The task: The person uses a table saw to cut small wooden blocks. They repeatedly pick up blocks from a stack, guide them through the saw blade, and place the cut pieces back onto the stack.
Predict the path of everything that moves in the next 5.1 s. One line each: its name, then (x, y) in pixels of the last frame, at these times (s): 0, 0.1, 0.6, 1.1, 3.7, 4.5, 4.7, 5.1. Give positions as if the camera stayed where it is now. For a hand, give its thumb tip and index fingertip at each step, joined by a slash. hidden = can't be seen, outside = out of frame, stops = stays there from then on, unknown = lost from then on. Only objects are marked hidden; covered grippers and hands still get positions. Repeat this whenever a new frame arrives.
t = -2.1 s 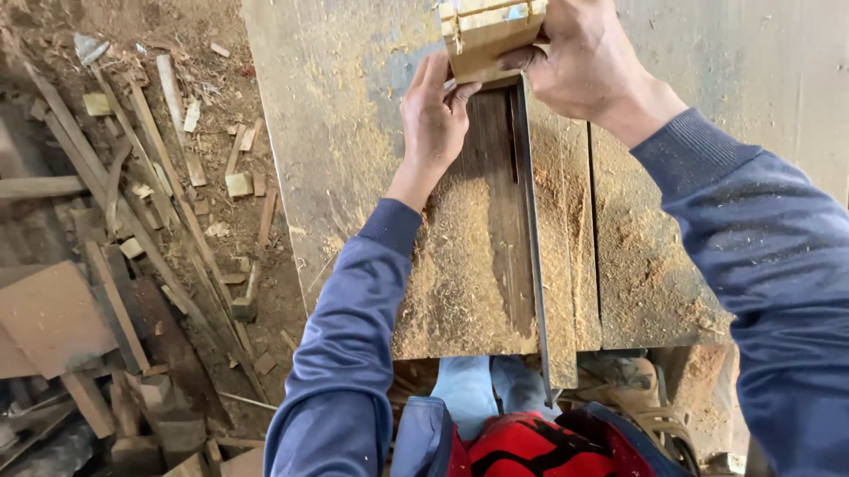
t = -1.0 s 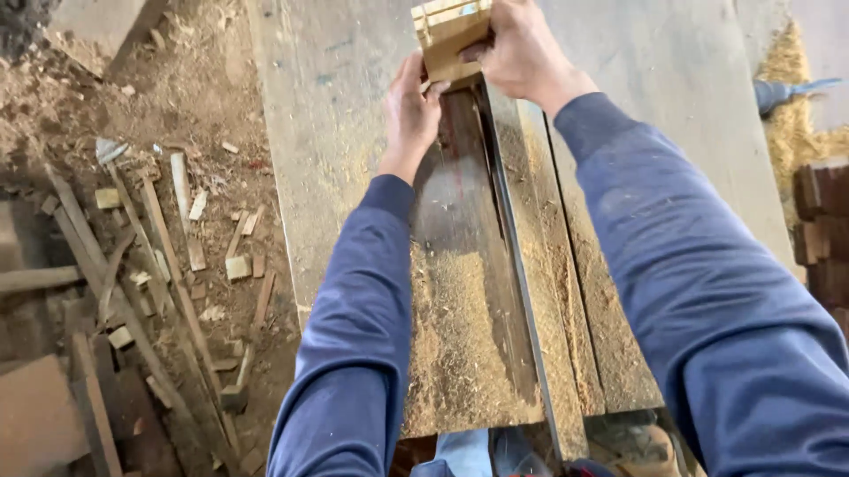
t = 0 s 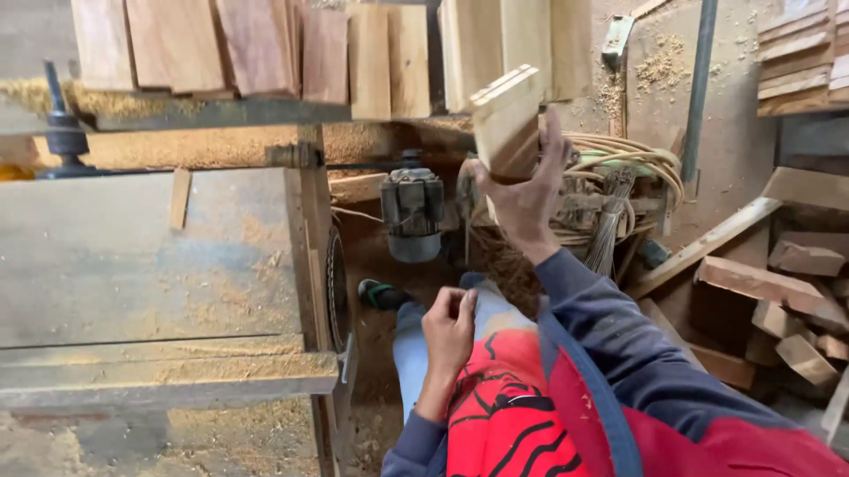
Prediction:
slotted pale wooden block: (508, 122) (525, 107) (566, 89) (502, 33) hidden hidden hidden hidden
slotted tan wooden block: (370, 61) (370, 61) (370, 61) (370, 61) hidden (335, 293) (240, 324) (283, 251)
left hand: (471, 290)/(471, 298) (483, 298)/(481, 304) (462, 318)/(459, 325) (452, 331)/(449, 336) (430, 330)/(370, 297) outside outside outside
right hand: (471, 156)/(550, 106) (485, 145)/(559, 100) (515, 117)/(600, 87) (472, 52)/(531, 19) (418, 135)/(391, 112) outside outside outside

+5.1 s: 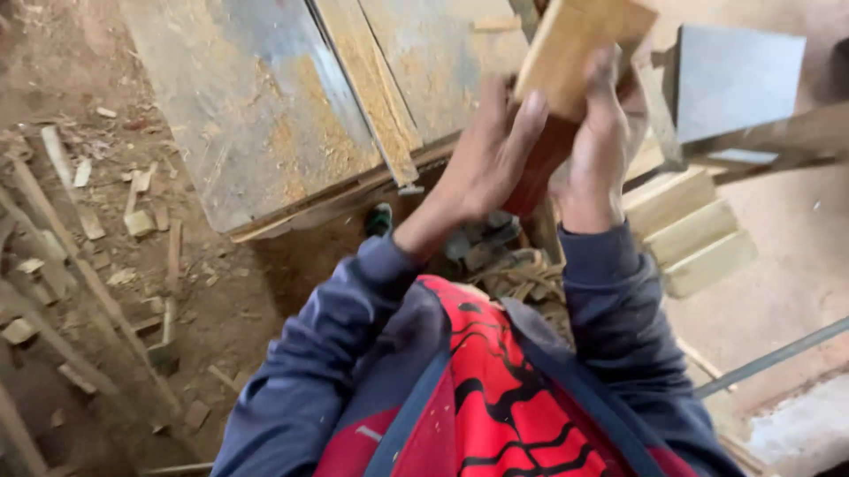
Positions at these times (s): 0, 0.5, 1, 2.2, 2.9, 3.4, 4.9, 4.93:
slotted tan wooden block: (570, 86) (521, 91) (359, 121) outside outside outside outside outside
left hand: (540, 100)/(521, 78) (475, 142)/(446, 99) (330, 138)/(330, 148) outside outside outside outside/(244, 6) (256, 8)/outside
right hand: (609, 53)/(602, 39) (559, 53)/(558, 48) outside outside outside outside outside outside

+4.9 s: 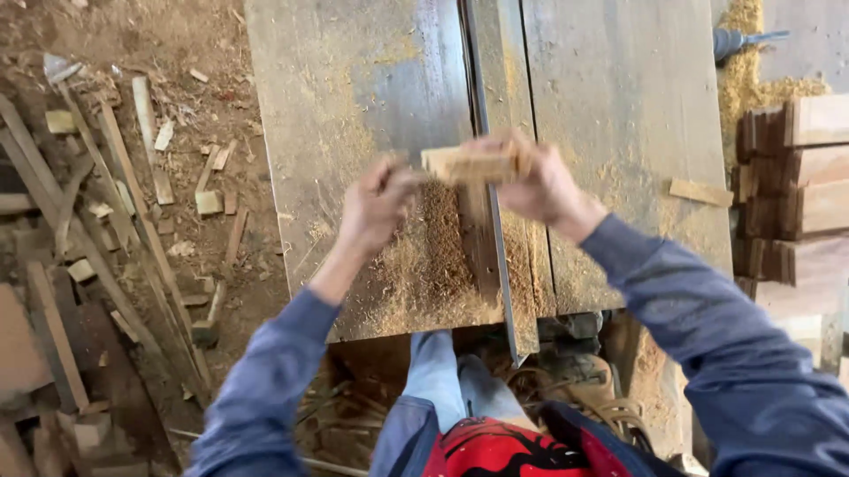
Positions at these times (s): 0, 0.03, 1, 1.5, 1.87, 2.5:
slotted tan wooden block: (474, 166) (476, 157) (466, 70) (460, 38) (458, 20) outside
left hand: (410, 168)/(418, 174) (429, 172)/(420, 143) (450, 102)/(440, 87) (451, 70)/(436, 47) (449, 55)/(436, 35) outside
right hand: (498, 160)/(474, 151) (495, 152)/(478, 141) (496, 77)/(468, 52) (502, 40)/(473, 18) (495, 27)/(482, 10) outside

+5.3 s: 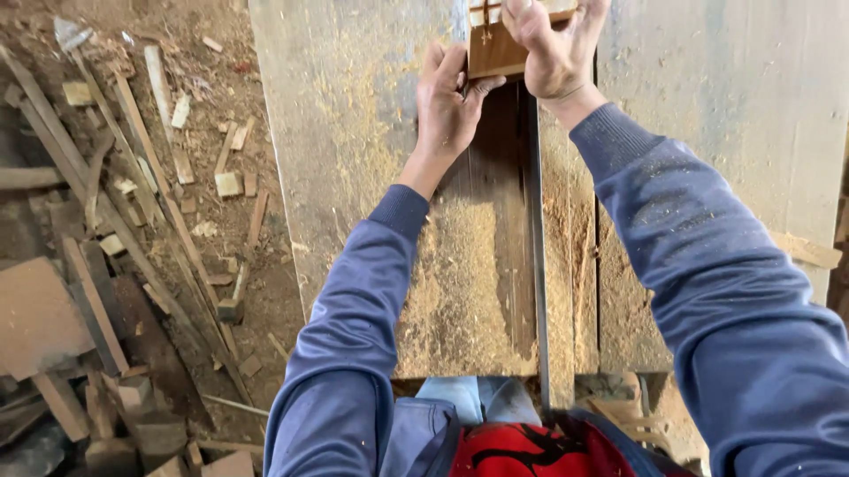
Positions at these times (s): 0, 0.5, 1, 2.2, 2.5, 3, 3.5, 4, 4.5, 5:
slotted tan wooden block: (507, 40) outside (478, 248) (522, 87) (519, 68) (513, 30) outside (676, 253) outside outside
left hand: (503, 73)/(484, 61) outside (484, 312)/(476, 293) (506, 124)/(485, 107) (506, 105)/(485, 81) (505, 73)/(481, 45) (489, 0)/outside (595, 294)/(590, 299) outside outside

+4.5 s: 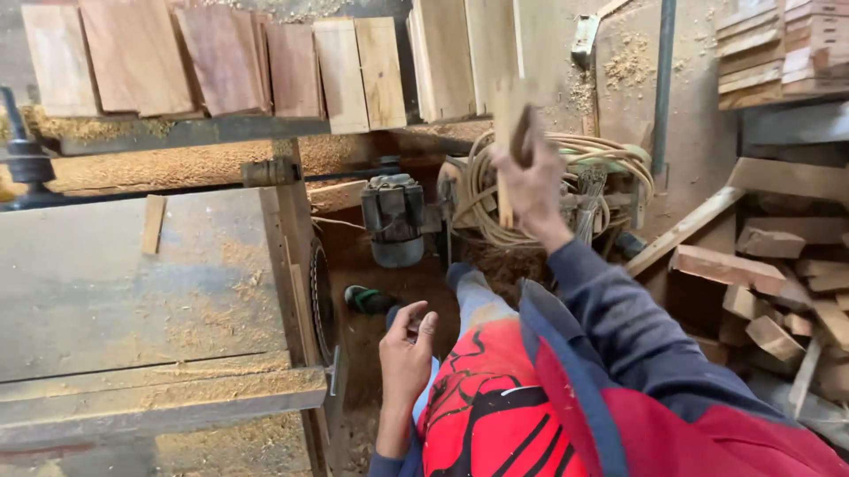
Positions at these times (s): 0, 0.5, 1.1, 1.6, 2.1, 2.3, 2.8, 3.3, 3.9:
slotted tan wooden block: (509, 139) (494, 12) (493, 43) stops
light yellow wooden block: (381, 73) (381, 73) (381, 73) (379, 75) (377, 97) (351, 291) (282, 474) outside outside
left hand: (431, 316)/(427, 305) (453, 295)/(444, 291) (450, 296)/(449, 296) (433, 345)/(435, 349) (411, 339)/(409, 331) (346, 314)/(361, 280) outside/(335, 453) outside outside
right hand: (486, 147)/(510, 117) (469, 33)/outside (423, 108)/(428, 94) (390, 111)/(385, 128) (396, 154)/(408, 161) (429, 290)/(433, 275) (416, 459)/(404, 444) outside outside

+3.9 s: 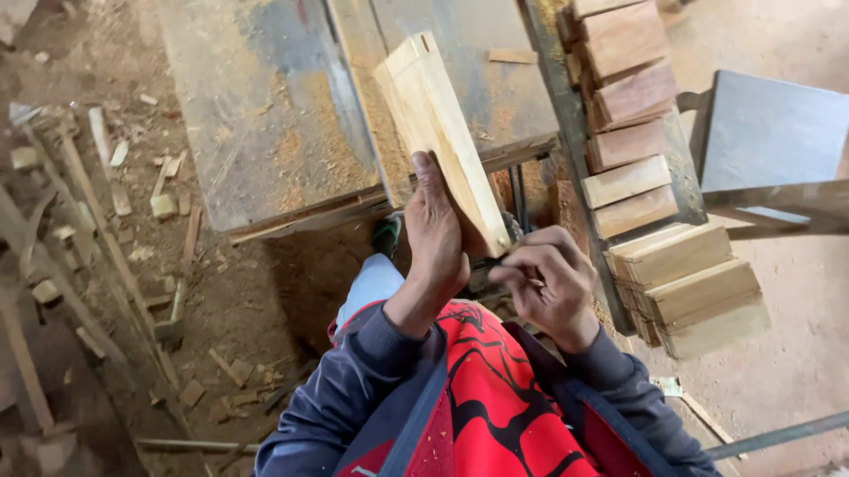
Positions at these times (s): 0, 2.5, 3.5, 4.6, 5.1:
light yellow wooden block: (442, 143) outside outside (308, 20) (310, 4)
left hand: (414, 157)/(450, 188) outside outside (286, 53)/(272, 31) (308, 34)/(296, 19)
right hand: (486, 270)/(508, 268) outside outside (311, 25)/(299, 6) outside

